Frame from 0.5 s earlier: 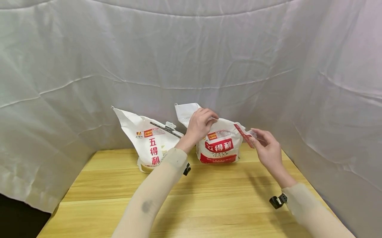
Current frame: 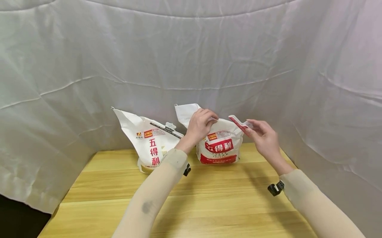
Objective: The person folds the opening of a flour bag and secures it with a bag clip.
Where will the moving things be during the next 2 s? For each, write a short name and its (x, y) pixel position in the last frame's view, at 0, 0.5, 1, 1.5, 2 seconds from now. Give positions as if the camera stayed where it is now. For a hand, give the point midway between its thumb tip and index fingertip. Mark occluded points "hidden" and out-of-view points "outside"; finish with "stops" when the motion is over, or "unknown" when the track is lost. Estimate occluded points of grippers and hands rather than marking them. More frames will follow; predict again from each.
red and white bag clip: (241, 126) (237, 122) (233, 119) (232, 121) (230, 124)
right hand: (248, 125) (245, 120) (242, 117) (238, 118) (235, 121)

